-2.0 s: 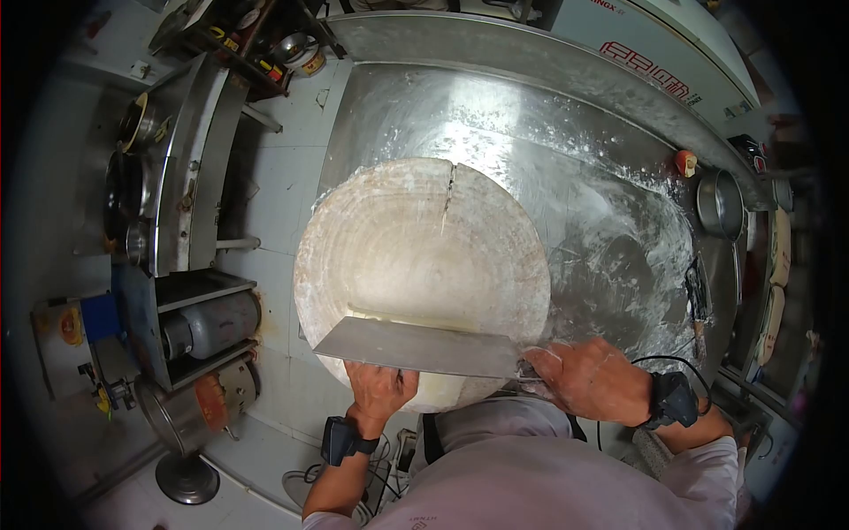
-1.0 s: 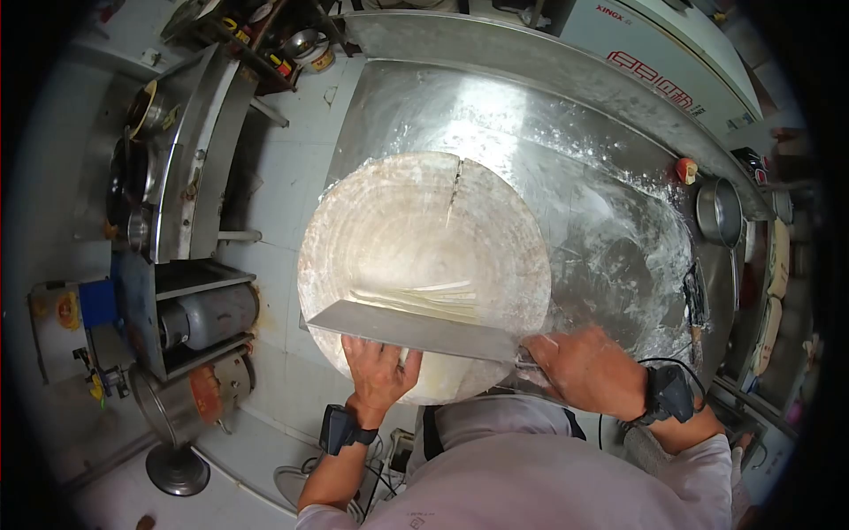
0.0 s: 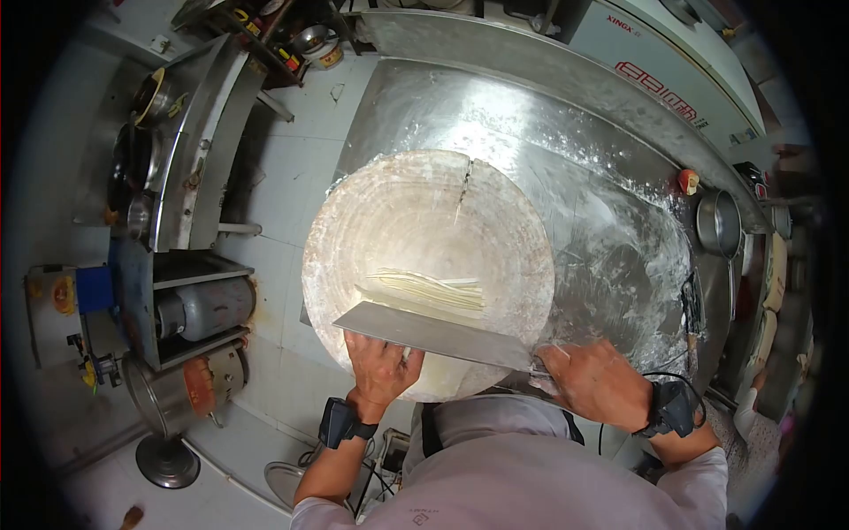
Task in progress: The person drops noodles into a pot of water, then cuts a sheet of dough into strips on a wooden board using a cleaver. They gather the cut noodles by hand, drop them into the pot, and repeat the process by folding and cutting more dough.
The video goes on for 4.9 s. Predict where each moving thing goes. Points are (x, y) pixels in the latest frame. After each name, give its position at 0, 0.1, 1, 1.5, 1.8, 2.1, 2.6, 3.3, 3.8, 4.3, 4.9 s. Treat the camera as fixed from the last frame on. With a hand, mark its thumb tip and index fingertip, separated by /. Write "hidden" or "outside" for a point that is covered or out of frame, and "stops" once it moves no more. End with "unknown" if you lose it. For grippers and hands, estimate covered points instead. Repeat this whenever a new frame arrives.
large steel cleaver: (444, 338) (443, 340) (425, 330) (437, 338) (399, 316) (413, 316) (398, 311) (392, 320) (424, 342) (401, 318) (378, 306)
folded dough sheet: (430, 366) (429, 365) (426, 358) (428, 360) (425, 350) (423, 349) (423, 353) (420, 357) (417, 365) (414, 354) (412, 353)
left hand: (412, 341)/(413, 325) (417, 343)/(413, 328) (416, 343)/(410, 329) (411, 338)/(406, 327) (413, 341)/(408, 329) (412, 339)/(406, 325) (410, 340)/(406, 328) (401, 342)/(399, 332) stops
right hand: (554, 376)/(552, 358) (550, 377)/(546, 360) (526, 372)/(528, 358) (542, 381)/(547, 359) (504, 356)/(508, 340) (519, 364)/(530, 343) (489, 347)/(492, 329) (494, 358)/(493, 340) (534, 383)/(536, 367) (502, 368)/(511, 344) (470, 354)/(481, 332)

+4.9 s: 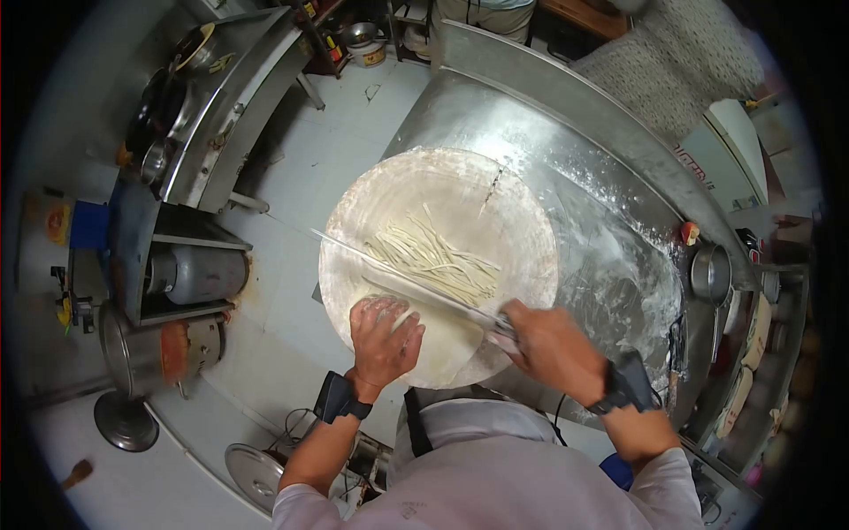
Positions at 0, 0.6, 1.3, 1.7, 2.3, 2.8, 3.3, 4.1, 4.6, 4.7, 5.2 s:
large steel cleaver: (417, 284) (405, 291) (400, 293) (435, 334) (433, 330) (401, 302) (390, 300) (403, 301) (386, 300) (384, 291) (392, 315)
folded dough sheet: (430, 341) (429, 344) (427, 345) (424, 355) (423, 353) (423, 347) (423, 350) (418, 348) stops
left hand: (416, 328)/(417, 316) (414, 329)/(414, 319) (414, 335)/(413, 325) (410, 333)/(410, 326) (404, 335)/(403, 326) (406, 334)/(405, 325) (406, 339)/(405, 329) (400, 336)/(398, 328) stops
right hand: (497, 341)/(510, 322) (487, 344)/(498, 325) (477, 343)/(484, 324) (523, 387)/(531, 367) (526, 383)/(530, 362) (489, 361)/(503, 341) (465, 347)/(471, 325) (484, 361)/(494, 338) (460, 355)/(470, 333) (460, 348)/(477, 330) (457, 355)/(467, 331)

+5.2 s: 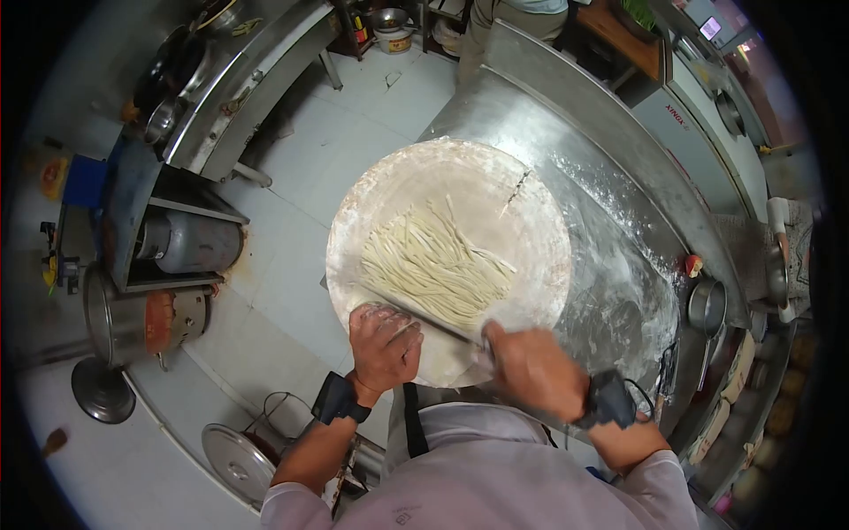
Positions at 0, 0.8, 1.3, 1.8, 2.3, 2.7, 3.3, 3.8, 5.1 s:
large steel cleaver: (418, 314) (553, 191) (521, 201) stops
folded dough sheet: (430, 355) (404, 329) (404, 329) (404, 329) (404, 329) (404, 329) (404, 329) hidden hidden
bunch of cut noodles: (435, 265) (454, 271) (431, 273) (410, 232) (311, 221) (282, 221) (171, 251) (82, 314) hidden
left hand: (413, 335)/(413, 328) (419, 300)/(486, 236) (428, 284)/(437, 283) (417, 249)/(444, 222) (290, 219)/(316, 185) (253, 210)/(275, 190) (149, 257)/(154, 233) (68, 318)/(70, 305) (99, 352)/(96, 346)
right hand: (483, 362)/(494, 338) (578, 296)/(581, 255) (554, 331)/(574, 308) (550, 386)/(564, 371) (446, 287)/(450, 279) (329, 280)/(335, 249) (188, 246)/(189, 249) (80, 299)/(85, 304) (141, 312)/(141, 309)

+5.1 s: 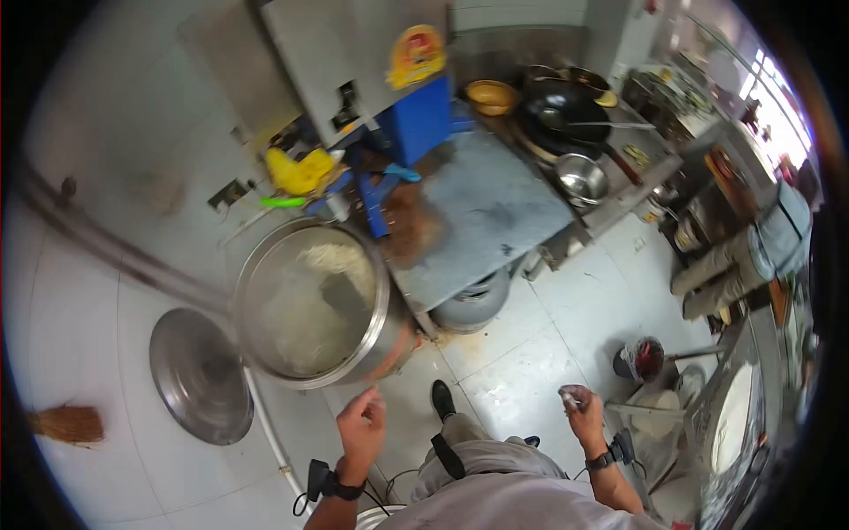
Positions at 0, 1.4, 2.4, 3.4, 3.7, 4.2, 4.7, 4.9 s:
large steel cleaver: (751, 398) (751, 398) (752, 396) (745, 448) (746, 446) (744, 443) (748, 427) (744, 443)
folded dough sheet: hidden (714, 448) (705, 450) (703, 443) (704, 442) (705, 443) (705, 455) (703, 463)
left hand: (377, 402)/(374, 388) (719, 434)/(729, 423) (718, 461)/(725, 448) (716, 453)/(722, 445) stops
right hand: (564, 396)/(560, 392) (723, 475)/(730, 470) (742, 433)/(750, 420) (743, 473)/(742, 466) (744, 471)/(742, 466) (744, 466)/(742, 463) (748, 455)/(749, 449) (743, 469)/(746, 462)

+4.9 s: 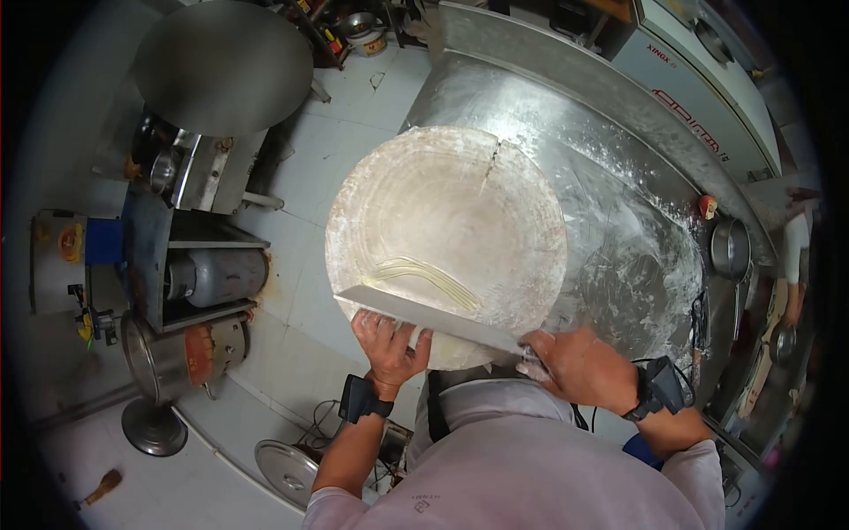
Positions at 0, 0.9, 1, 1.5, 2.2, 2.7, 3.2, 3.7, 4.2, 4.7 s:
large steel cleaver: (435, 321) (417, 277) (426, 325) (406, 330) (419, 342) (385, 292) (394, 333) (401, 332) (347, 286) (373, 332)
folded dough sheet: (436, 344) (428, 330) (428, 333) (430, 352) (433, 352) (427, 338) (429, 351) (424, 341) (422, 334) (418, 345)
left hand: (424, 330)/(415, 318) (425, 329)/(415, 321) (424, 328)/(414, 320) (420, 331)/(414, 319) (416, 330)/(412, 323) (416, 329)/(409, 324) (412, 331)/(408, 326) (406, 327)/(402, 322) (404, 322)/(399, 316) (395, 328)/(394, 321)
right hand: (529, 371)/(540, 346) (503, 333)/(512, 312) (521, 358)/(531, 334) (503, 377)/(513, 353) (521, 379)/(528, 354) (490, 338)/(497, 314) (494, 375)/(507, 350) (507, 365)/(515, 342) (439, 315)/(450, 294) (488, 365)/(498, 345)

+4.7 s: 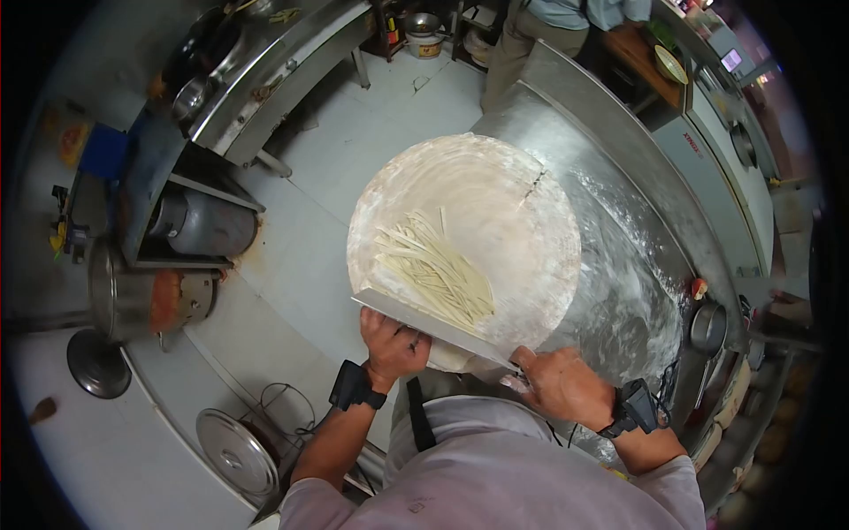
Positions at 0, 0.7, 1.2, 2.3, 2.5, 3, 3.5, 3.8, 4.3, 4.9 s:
large steel cleaver: (435, 329) (441, 332) (452, 293) (421, 288) (421, 305) (407, 309) (439, 261) (453, 269) (458, 297) (428, 337)
folded dough sheet: (438, 351) (437, 351) (437, 339) (419, 329) (419, 331) (422, 335) (424, 332) (425, 331) (425, 332) (430, 358)
bunch of cut noodles: (434, 272) (434, 272) (434, 272) (434, 272) (434, 272) (434, 272) (450, 245) stops
left hand: (418, 329)/(420, 322) (416, 326)/(415, 322) (418, 325)/(414, 324) (356, 297)/(355, 290) (352, 300)/(353, 292) (360, 311)/(368, 297) (359, 308)/(368, 298) (359, 312)/(366, 300) (372, 317)/(376, 305) (413, 340)/(420, 329)
right hand: (512, 382)/(523, 366) (515, 386)/(529, 366) (513, 352)/(525, 335) (488, 352)/(503, 336) (489, 360)/(503, 341) (482, 357)/(492, 336) (503, 319)/(512, 304) (511, 341)/(525, 327) (520, 364)/(532, 351) (504, 386)/(513, 371)

